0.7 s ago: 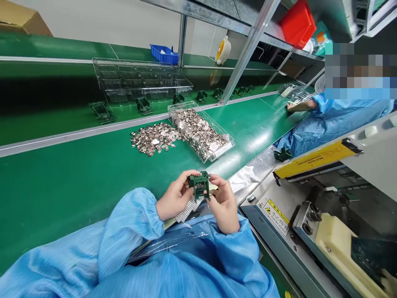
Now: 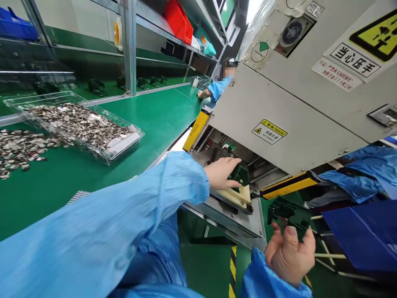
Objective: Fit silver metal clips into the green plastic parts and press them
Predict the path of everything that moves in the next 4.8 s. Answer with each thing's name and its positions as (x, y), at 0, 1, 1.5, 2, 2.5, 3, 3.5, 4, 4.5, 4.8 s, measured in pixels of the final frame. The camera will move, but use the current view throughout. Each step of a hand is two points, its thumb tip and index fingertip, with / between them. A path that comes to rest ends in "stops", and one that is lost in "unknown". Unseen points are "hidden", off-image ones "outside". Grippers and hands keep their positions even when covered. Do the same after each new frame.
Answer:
green plastic part: (290, 217) (237, 178) stops
green plastic part: (239, 173) (169, 192) (162, 187) hidden outside stops
small silver metal clip: hidden hidden hidden hidden (46, 153) (33, 175) (6, 220) outside outside hidden
left hand: (240, 187)/(241, 163) (163, 201)/(175, 181) (145, 198)/(164, 175) unknown

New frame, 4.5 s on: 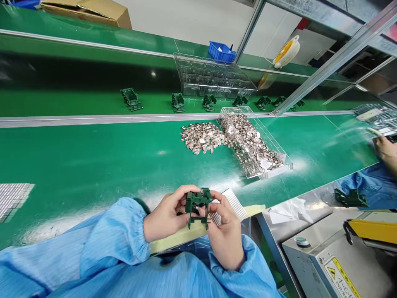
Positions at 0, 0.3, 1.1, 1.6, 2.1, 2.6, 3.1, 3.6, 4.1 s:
green plastic part: (198, 207) (201, 208) (199, 212) (202, 218) (221, 238) (253, 208) (261, 212) (255, 197) (231, 217)
left hand: (195, 215)/(200, 193) (195, 212)/(200, 194) (195, 213)/(197, 199) (199, 217)/(200, 203) (215, 235)/(218, 219) (243, 207)/(247, 193) (247, 211)/(255, 199) (255, 204)/(246, 187) (224, 218)/(226, 203)
right hand: (203, 212)/(201, 213) (204, 209)/(202, 213) (204, 211)/(205, 213) (204, 219)/(209, 221) (225, 236)/(229, 239) (231, 228)/(224, 232) (229, 229)/(223, 234) (221, 235)/(221, 242) (239, 227)/(239, 224)

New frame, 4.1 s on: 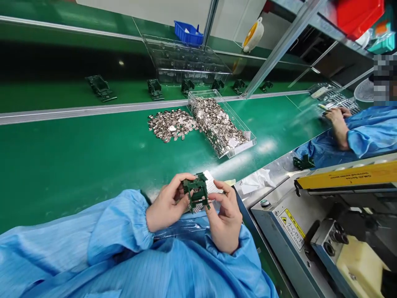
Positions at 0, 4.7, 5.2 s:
green plastic part: hidden (79, 86) (53, 88)
left hand: (193, 195)/(195, 181) (78, 85)/(61, 69) outside

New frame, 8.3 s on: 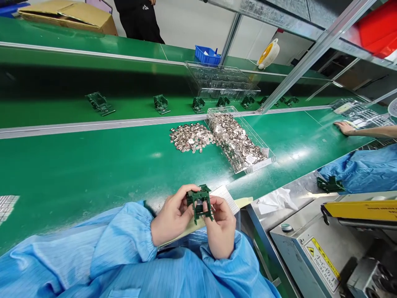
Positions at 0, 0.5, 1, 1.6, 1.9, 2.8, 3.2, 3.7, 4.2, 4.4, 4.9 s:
green plastic part: (200, 203) (199, 207) (208, 221) (238, 196) (239, 195) (232, 191) (235, 196) (239, 203) (260, 238) outside outside
left hand: (199, 204)/(200, 193) (198, 208)/(198, 195) (205, 222)/(208, 208) (233, 198)/(237, 186) (232, 199)/(237, 187) (231, 196)/(231, 183) (231, 200)/(233, 188) (232, 205)/(236, 194) (248, 233)/(258, 222) outside/(369, 286) outside
right hand: (204, 204)/(206, 203) (202, 206)/(204, 208) (213, 220)/(216, 225) (224, 220)/(218, 225) (224, 221)/(218, 225) (239, 226)/(234, 224) (243, 210)/(243, 206) (237, 202)/(237, 205) (257, 254)/(278, 223) outside unknown

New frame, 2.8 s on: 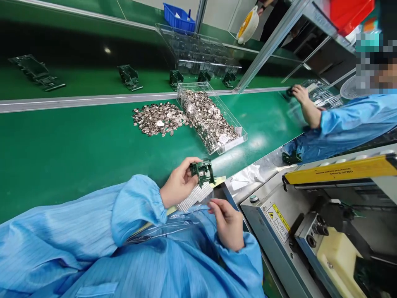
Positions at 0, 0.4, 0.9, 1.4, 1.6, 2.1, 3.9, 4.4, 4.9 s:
green plastic part: (374, 279) (374, 279) (374, 279) (374, 279) (374, 279) outside (35, 71) (16, 72) (16, 72)
green plastic part: (203, 171) (205, 176) (209, 182) (216, 206) outside hidden hidden hidden hidden
left hand: (202, 176)/(202, 164) (201, 180)/(203, 168) (202, 185)/(206, 173) (214, 209)/(225, 197) (293, 267)/(309, 236) outside (48, 76)/(13, 55) outside outside
right hand: (211, 203)/(208, 202) (213, 188)/(212, 184) (207, 182)/(207, 185) (221, 228)/(240, 197) outside outside unknown

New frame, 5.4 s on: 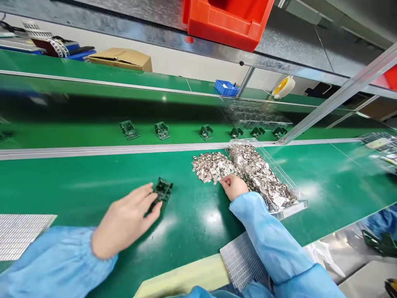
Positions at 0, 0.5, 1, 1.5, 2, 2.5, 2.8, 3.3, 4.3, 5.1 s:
green plastic part: (163, 190) (169, 209) (219, 251) (221, 261) (220, 262) (225, 277) (240, 280) (265, 245) (243, 246) (251, 273)
small silver metal clip: (220, 180) (238, 221) (232, 263) hidden hidden hidden hidden hidden hidden hidden
left hand: (156, 203)/(160, 196) (167, 225)/(165, 192) (230, 273)/(223, 236) (220, 272)/(226, 246) (221, 265)/(221, 246) (225, 279)/(228, 260) (245, 285)/(245, 262) (260, 251)/(266, 234) (250, 258)/(243, 235) (242, 274)/(249, 258)
right hand: (220, 181)/(223, 184) (243, 222)/(238, 221) (235, 263)/(233, 266) (227, 262)/(227, 269) (225, 266)/(229, 269) (231, 280)/(234, 289) outside (253, 275)/(244, 283) outside/(263, 295) (252, 273)/(258, 274)

